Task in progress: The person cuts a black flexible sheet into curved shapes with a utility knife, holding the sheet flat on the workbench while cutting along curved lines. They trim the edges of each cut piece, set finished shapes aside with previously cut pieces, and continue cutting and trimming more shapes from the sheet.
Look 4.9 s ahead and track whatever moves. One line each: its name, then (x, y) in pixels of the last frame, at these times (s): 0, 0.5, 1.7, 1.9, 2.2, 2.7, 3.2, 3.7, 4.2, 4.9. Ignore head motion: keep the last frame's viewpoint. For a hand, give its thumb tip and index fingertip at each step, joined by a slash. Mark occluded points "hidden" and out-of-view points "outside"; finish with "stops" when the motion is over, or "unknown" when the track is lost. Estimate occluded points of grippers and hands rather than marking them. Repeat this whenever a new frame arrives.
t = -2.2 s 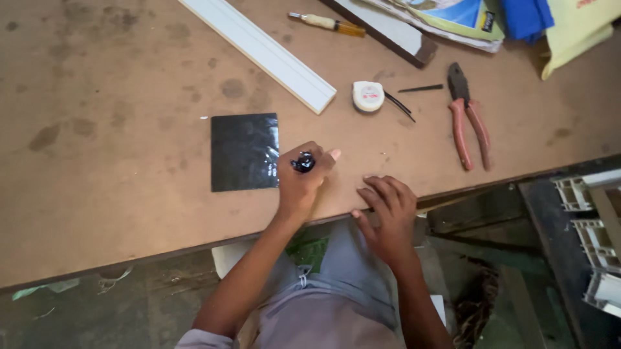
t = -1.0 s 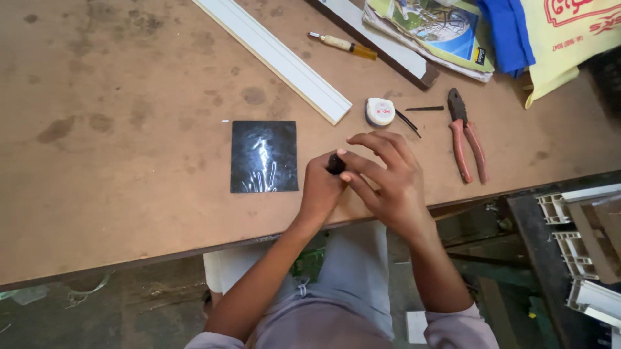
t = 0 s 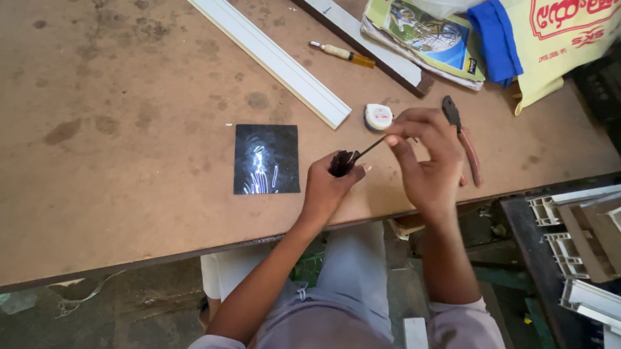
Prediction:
bundle of thin black strips: (341, 164) (342, 165) (342, 165) (341, 166) (343, 166) (338, 167) (334, 168) (391, 265) (326, 292) (291, 269)
left hand: (367, 168)/(349, 177) (367, 169)/(346, 178) (368, 171)/(345, 180) (368, 171)/(347, 179) (368, 171)/(348, 178) (366, 170)/(345, 184) (363, 167)/(347, 184) (421, 263)/(398, 267) (344, 282)/(330, 291) (296, 240)/(292, 250)
right hand: (386, 138)/(392, 131) (382, 138)/(381, 126) (422, 121)/(422, 112) (404, 126)/(407, 114) (394, 133)/(397, 114) (378, 155)/(378, 134) (402, 172)/(403, 161) (396, 237)/(394, 229) (405, 181)/(409, 178) (437, 121)/(438, 117)

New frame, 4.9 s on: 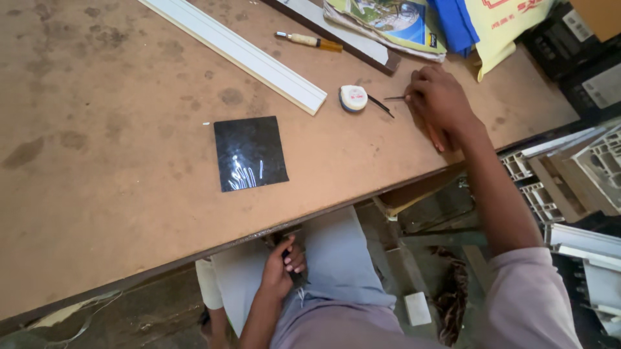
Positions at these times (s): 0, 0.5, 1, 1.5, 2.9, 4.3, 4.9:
bundle of thin black strips: (291, 264) (293, 254) (299, 254) (300, 255) (290, 252) (324, 255) (284, 272)
single thin black strip: (398, 98) (325, 146) (376, 153) (347, 155) hidden hidden (380, 114)
left hand: (291, 235)/(289, 246) (298, 230)/(296, 241) (305, 231)/(301, 243) (307, 233)/(304, 245) (294, 227)/(292, 235) (337, 261)/(325, 270) (314, 270)/(296, 287)
right hand: (410, 96)/(410, 92) (345, 142)/(334, 135) (402, 146)/(389, 138) (365, 147)/(355, 142) (465, 177)/(452, 168) (375, 120)/(384, 104) (357, 251)/(358, 248)

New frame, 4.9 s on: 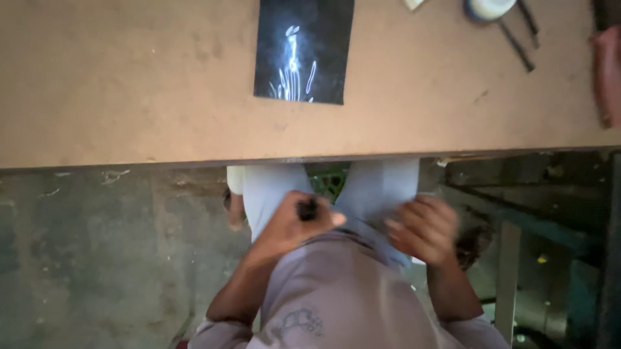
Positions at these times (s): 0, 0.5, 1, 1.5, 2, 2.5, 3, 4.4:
bundle of thin black strips: (307, 208) (273, 216) (250, 203) (234, 93) (379, 92) (471, 74) (483, 75) (445, 8)
left hand: (339, 217)/(314, 227) (301, 217)/(286, 229) (294, 179)/(280, 184) (277, 80)/(259, 110) (376, 107)/(354, 95) (443, 100)/(463, 42) (438, 101)/(470, 46) (274, 51)/outside
right hand: (394, 210)/(397, 208) (301, 230)/(295, 216) (300, 223)/(295, 208) (300, 198)/(300, 192) (300, 185)/(299, 182) (313, 185)/(311, 180) (310, 187)/(310, 179) outside

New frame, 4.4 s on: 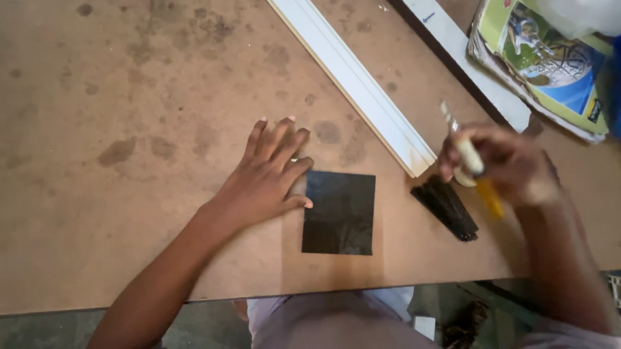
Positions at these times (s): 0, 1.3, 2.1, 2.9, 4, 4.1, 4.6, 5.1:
cutter with amber and white handle: (473, 161) (390, 202) (375, 181) (370, 187) (391, 237) (392, 246) (388, 285) (377, 315)
left hand: (311, 209)/(309, 163) (329, 209)/(326, 169) (314, 229)/(334, 190) (313, 230)/(333, 191) (317, 234)/(331, 192) (317, 233)/(330, 192) stops
right hand: (465, 168)/(452, 146) (374, 203)/(364, 187) (357, 182)/(348, 163) (353, 187)/(341, 170) (375, 227)/(369, 208) (374, 233)/(370, 214) (375, 267)/(375, 249) (368, 295)/(369, 275)

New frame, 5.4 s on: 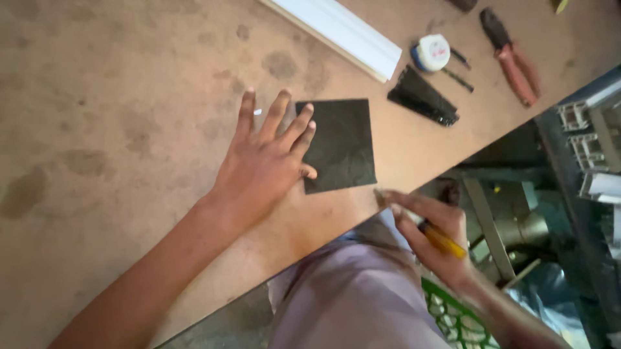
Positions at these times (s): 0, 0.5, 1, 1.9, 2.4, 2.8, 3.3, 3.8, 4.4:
glossy black sheet: (337, 145) (339, 153) (354, 194) (384, 221) (387, 221) stops
cutter with amber and white handle: (422, 224) (463, 186) (436, 222) (415, 222) (420, 226) (409, 222) (412, 231) stops
left hand: (312, 175)/(307, 124) (322, 199)/(318, 158) (348, 204)/(356, 166) (368, 212)/(404, 209) (367, 209)/(412, 208) stops
right hand: (400, 215)/(391, 198) (453, 180)/(431, 170) (443, 231)/(419, 231) (407, 227)/(389, 215) (407, 224)/(387, 215) (400, 223)/(382, 219) (398, 229)/(381, 220) stops

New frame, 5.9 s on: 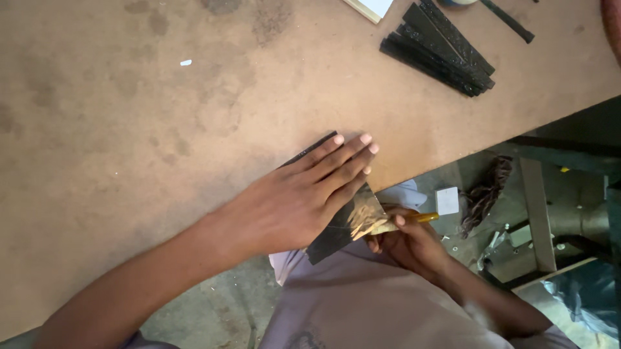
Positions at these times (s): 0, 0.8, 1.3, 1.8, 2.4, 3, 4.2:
glossy black sheet: (330, 199) (333, 206) (331, 206) (332, 206) (328, 180) (367, 211) (268, 153)
cutter with amber and white handle: (394, 224) (397, 217) (396, 215) (400, 221) (367, 224) (434, 248) (393, 121)
left hand: (336, 204)/(365, 165) (339, 220)/(368, 194) (346, 227)/(373, 190) (341, 219)/(369, 187) (361, 192)/(362, 142) (415, 185)/(429, 108) (323, 209)/(262, 163)
right hand: (401, 215)/(376, 221) (400, 206)/(380, 209) (389, 215)/(368, 212) (387, 218)/(363, 210) (346, 238)/(354, 241) (389, 233)/(392, 250) (377, 144)/(391, 157)

